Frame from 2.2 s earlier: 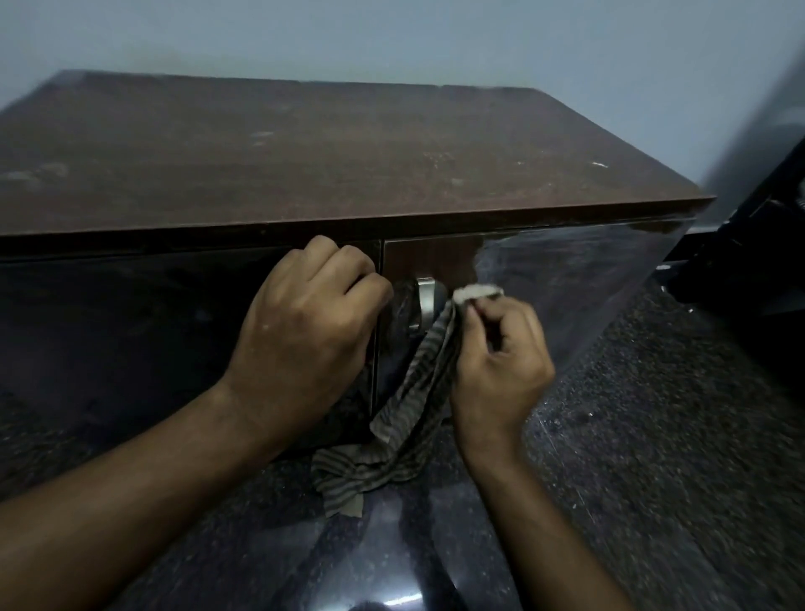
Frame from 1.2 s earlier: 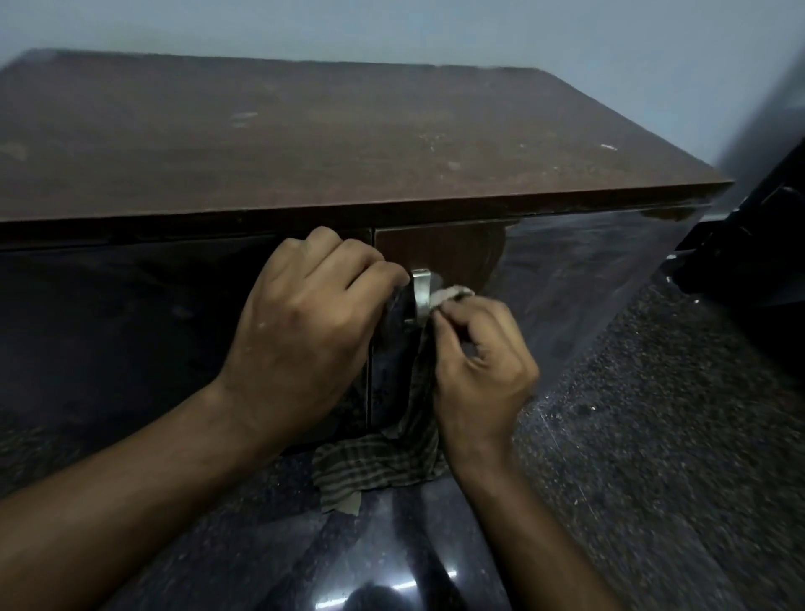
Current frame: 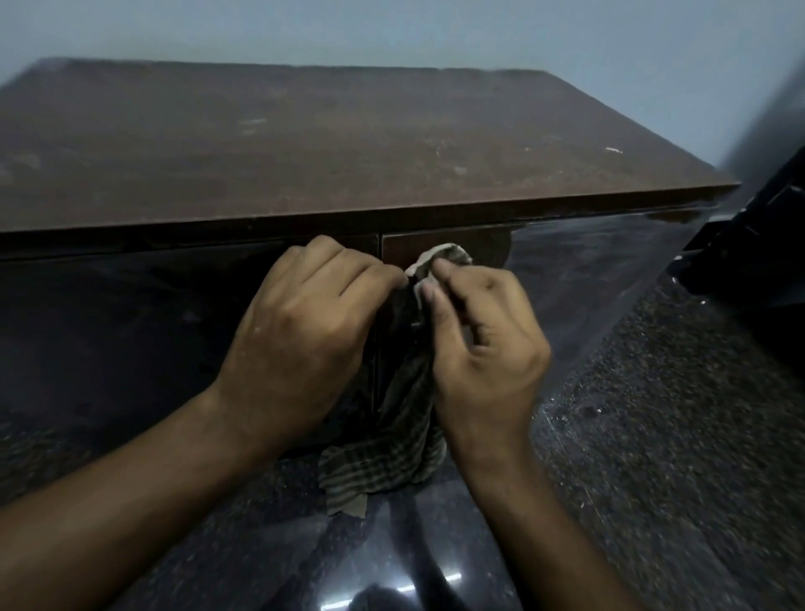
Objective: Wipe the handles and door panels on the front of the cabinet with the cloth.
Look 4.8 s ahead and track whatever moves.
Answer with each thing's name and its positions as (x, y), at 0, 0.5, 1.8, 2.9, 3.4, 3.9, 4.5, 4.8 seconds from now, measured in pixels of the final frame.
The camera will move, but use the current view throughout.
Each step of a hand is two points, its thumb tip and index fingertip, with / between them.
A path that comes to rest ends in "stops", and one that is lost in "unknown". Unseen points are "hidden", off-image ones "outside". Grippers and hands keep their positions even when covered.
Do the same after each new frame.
checked cloth: (405, 422) (390, 428) (379, 439) (403, 422) (407, 418) (411, 423) (409, 419) (414, 413)
left hand: (386, 284)/(390, 277) (371, 277)/(375, 289) (361, 287)/(369, 294) (374, 293)/(385, 284) (366, 291)/(383, 279) stops
right hand: (441, 286)/(448, 265) (417, 302)/(423, 284) (413, 312)/(413, 321) (429, 329)/(419, 313) (437, 314)/(411, 324) (438, 321)/(411, 319) (449, 339)/(433, 339) (444, 301)/(444, 287)

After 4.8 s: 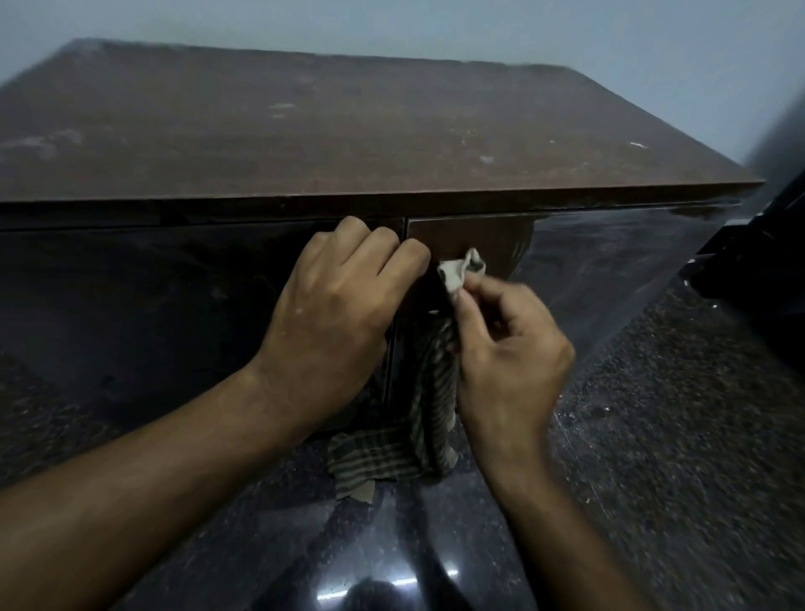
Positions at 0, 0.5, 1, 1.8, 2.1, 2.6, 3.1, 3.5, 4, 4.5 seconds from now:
checked cloth: (431, 397) (423, 410) (372, 447) (390, 441) (416, 438) (427, 427) (434, 417) (445, 374) (405, 426) (375, 440)
left hand: (388, 276)/(407, 260) (390, 276)/(405, 268) (392, 277)/(404, 268) (391, 279)/(406, 275) (415, 290)/(424, 298) (415, 304)/(434, 309) (413, 310)/(436, 307) (414, 297)/(425, 285) (388, 279)/(389, 269) (329, 280)/(341, 283)
right hand: (465, 288)/(465, 274) (444, 329)/(460, 302) (413, 352)/(407, 345) (441, 354)/(437, 352) (476, 319)/(472, 316) (477, 344)/(473, 344) (484, 330)/(478, 327) (537, 265)/(533, 252) (453, 248)/(434, 247) (420, 253)/(406, 257)

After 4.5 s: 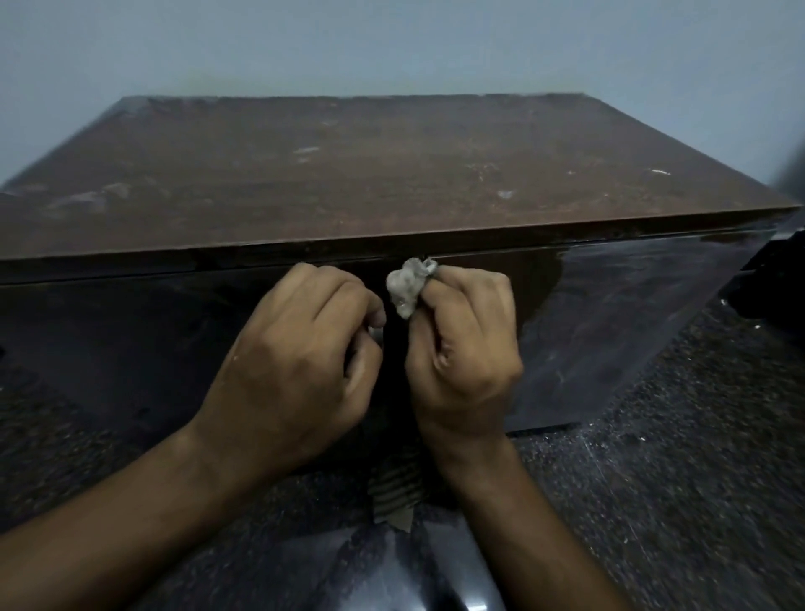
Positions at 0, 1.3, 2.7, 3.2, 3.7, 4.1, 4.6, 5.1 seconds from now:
checked cloth: (398, 479) (359, 259) (386, 434) (376, 437) (378, 432) (364, 369) (362, 361) (367, 373)
left hand: (352, 318)/(363, 319) (269, 336)/(294, 332) (345, 347)/(360, 339) (359, 346)/(362, 330) (341, 342)/(343, 325) (330, 341)/(347, 317) (332, 350)/(347, 318) (345, 354)/(359, 328)
right hand: (440, 289)/(426, 291) (388, 267)/(376, 257) (425, 317)/(421, 305) (412, 339)/(408, 327) (415, 344)/(413, 328) (385, 377)/(384, 369) (384, 369)/(382, 364) (383, 377)/(380, 368)

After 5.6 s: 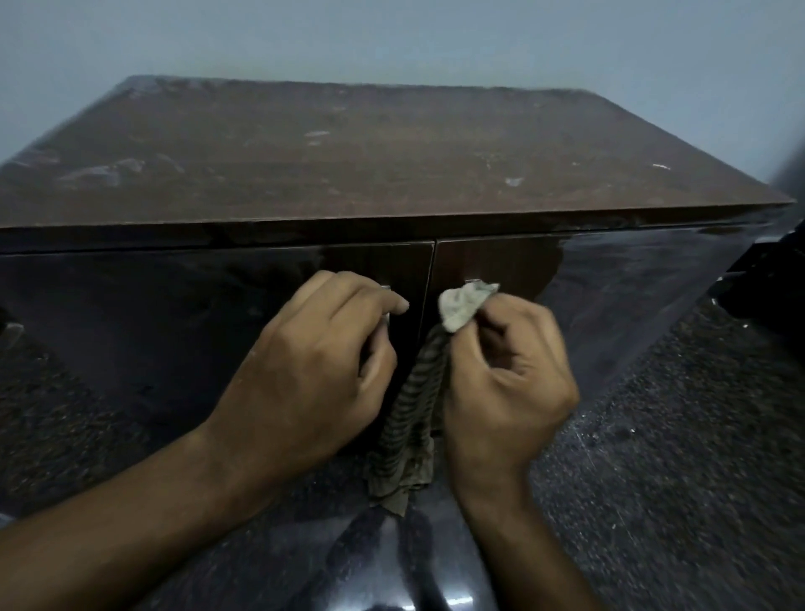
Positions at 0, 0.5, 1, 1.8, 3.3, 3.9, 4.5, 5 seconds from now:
checked cloth: (415, 403) (434, 427) (428, 419) (431, 419) (420, 425) (429, 437) (310, 485) outside
left hand: (376, 320)/(392, 304) (413, 345)/(427, 341) (391, 342)/(409, 341) (339, 341)/(373, 335) (399, 397)/(395, 441) (396, 410)/(417, 412) (295, 409)/(313, 460) outside
right hand: (470, 312)/(473, 303) (478, 355)/(476, 359) (478, 338)/(476, 337) (475, 326)/(472, 322) (433, 428)/(418, 383) (450, 377)/(403, 388) (298, 424)/(270, 448) outside

